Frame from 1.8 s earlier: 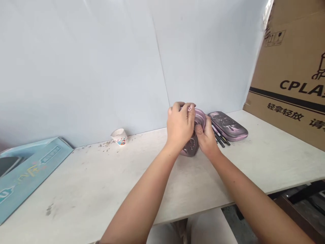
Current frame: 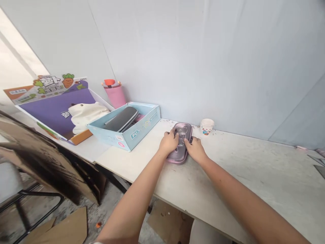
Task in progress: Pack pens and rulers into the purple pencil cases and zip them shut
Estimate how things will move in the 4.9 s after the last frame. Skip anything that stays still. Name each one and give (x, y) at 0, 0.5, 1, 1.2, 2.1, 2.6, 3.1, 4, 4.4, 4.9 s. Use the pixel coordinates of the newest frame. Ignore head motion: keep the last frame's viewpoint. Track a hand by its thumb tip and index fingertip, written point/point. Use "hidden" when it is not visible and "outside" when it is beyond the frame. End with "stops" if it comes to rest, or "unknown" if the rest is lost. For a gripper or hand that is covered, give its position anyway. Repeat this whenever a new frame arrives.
purple embossed pencil case: (180, 142) (179, 134) stops
purple embossed pencil case: outside outside outside outside (281, 147) (295, 144) (282, 126) (267, 138) (264, 139) (266, 141)
left hand: (178, 133)/(175, 128) (225, 137)/(223, 131) outside outside (293, 177)/(273, 143) (307, 149)/(291, 138) (287, 138)/(289, 122) (269, 148)/(276, 135) (262, 146)/(275, 136) (264, 148)/(280, 138)
right hand: (186, 138)/(188, 139) (233, 143)/(228, 140) outside outside (305, 151)/(298, 149) (311, 150)/(318, 143) outside (315, 154)/(320, 153) (317, 159)/(320, 158) outside

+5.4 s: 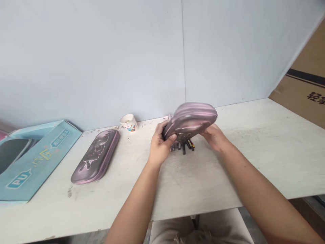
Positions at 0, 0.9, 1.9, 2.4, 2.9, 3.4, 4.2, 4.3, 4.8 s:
purple embossed pencil case: (190, 121) (173, 115) (176, 103) (199, 97) (227, 100) (244, 113) (239, 122) (239, 122) (238, 125)
left hand: (176, 134)/(171, 121) (177, 128)/(173, 123) (178, 115)/(178, 113) (200, 108)/(200, 107) (227, 110)/(226, 110) (259, 110)/(230, 108) (231, 132)/(226, 120) (232, 137)/(229, 126) (215, 130)/(217, 126)
right hand: (201, 130)/(196, 127) (216, 126)/(216, 128) (221, 109)/(215, 113) (238, 115)/(235, 121) (250, 125)/(245, 128) (270, 127)/(270, 124) (250, 130)/(246, 122) (238, 134)/(234, 126) (235, 136)/(232, 131)

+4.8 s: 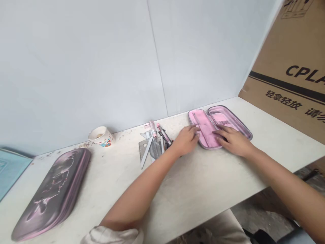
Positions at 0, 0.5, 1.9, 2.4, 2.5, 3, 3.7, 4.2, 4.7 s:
pale pink highlighter: (153, 129) hidden (195, 133) (143, 159) (142, 161) (150, 155) (151, 155) (152, 155) (165, 151)
left hand: (198, 134)/(200, 130) (155, 132)/(149, 129) (196, 130)/(199, 141) (138, 143)/(147, 150) (137, 145)/(146, 151) (154, 156)/(155, 158) (162, 161)/(164, 153) (153, 160)/(154, 152) (167, 152)/(166, 145)
right hand: (218, 138)/(214, 132) (177, 139)/(176, 136) (199, 125)/(192, 123) (179, 146)/(179, 143) (171, 153)/(174, 150) (175, 156)/(173, 153) (175, 152)/(174, 151) (188, 144)/(190, 139) (190, 143)/(187, 142)

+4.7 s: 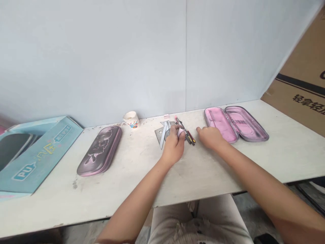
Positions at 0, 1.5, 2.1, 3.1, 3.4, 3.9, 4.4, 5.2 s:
pale pink highlighter: (181, 134) (187, 135) (183, 136) (166, 141) (167, 142) (169, 140) (227, 110) (240, 119)
left hand: (183, 133)/(182, 128) (189, 138)/(189, 134) (182, 130)/(182, 144) (158, 129)/(167, 134) (158, 130)/(167, 135) (162, 129)/(170, 135) (227, 96)/(234, 104) (253, 140)/(248, 128)
right hand: (203, 133)/(200, 133) (192, 135)/(190, 139) (192, 142)/(183, 133) (188, 138)/(179, 145) (188, 138)/(180, 147) (186, 138)/(183, 146) (231, 119)/(231, 119) (255, 122)/(256, 122)

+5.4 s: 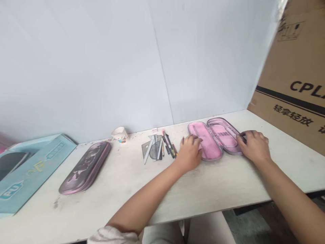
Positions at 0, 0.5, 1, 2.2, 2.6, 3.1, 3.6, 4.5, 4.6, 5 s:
pale pink highlighter: (227, 134) (236, 138) stops
thick black marker: (168, 149) hidden hidden (225, 129) (234, 136) (233, 140) stops
slim pink pen: (167, 139) (167, 139) (167, 139) (167, 139) (167, 139) (167, 139) (170, 135) (175, 131) (175, 129) (179, 135)
slim black pen: hidden hidden hidden (173, 150) (173, 150) (173, 150) (172, 156) (165, 150) stops
grey triangle ruler: (146, 150) (146, 150) (137, 153) stops
left hand: (202, 151)/(203, 141) (153, 158)/(157, 149) (149, 161)/(152, 152) (225, 130)/(225, 134) (229, 138)/(229, 137) (163, 131)/(165, 131) (161, 136)/(163, 135) (174, 135)/(173, 134) (173, 133)/(173, 134) (180, 140)/(181, 143)
right hand: (238, 137)/(241, 137) (163, 157)/(166, 155) (158, 161)/(162, 157) (231, 136)/(232, 135) (236, 139)/(239, 137) (196, 140)/(196, 139) (168, 143)/(172, 140) (179, 140)/(180, 140) (181, 135)/(182, 132) (180, 129)/(179, 128)

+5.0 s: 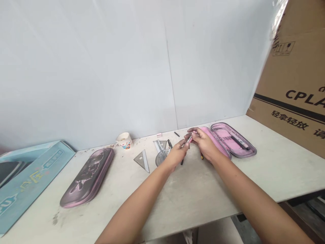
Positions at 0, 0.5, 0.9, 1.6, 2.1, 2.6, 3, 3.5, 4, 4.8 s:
slim pink pen: (189, 139) (173, 140) (180, 141) (187, 141) (180, 149) hidden hidden hidden hidden (182, 150)
dark purple pen: hidden (176, 156) (176, 156) (176, 156) (176, 156) (175, 157) (177, 150) (171, 154) (167, 161) (163, 153)
left hand: (190, 144)/(191, 146) (166, 134)/(167, 133) (174, 141)/(172, 141) (172, 140)/(170, 146) (160, 155)/(156, 157) (163, 159)/(159, 161) (164, 160)/(164, 156) (163, 161)/(165, 157) (169, 166)/(172, 160) (165, 161)/(164, 158)
right hand: (191, 133)/(189, 132) (181, 143)/(179, 152) (189, 140)/(187, 142) (191, 143)/(192, 142) (179, 154)/(181, 152) (174, 161)/(176, 158) (179, 154)/(180, 152) (175, 156)/(173, 155) (172, 157)/(172, 151) (186, 154)/(187, 148)

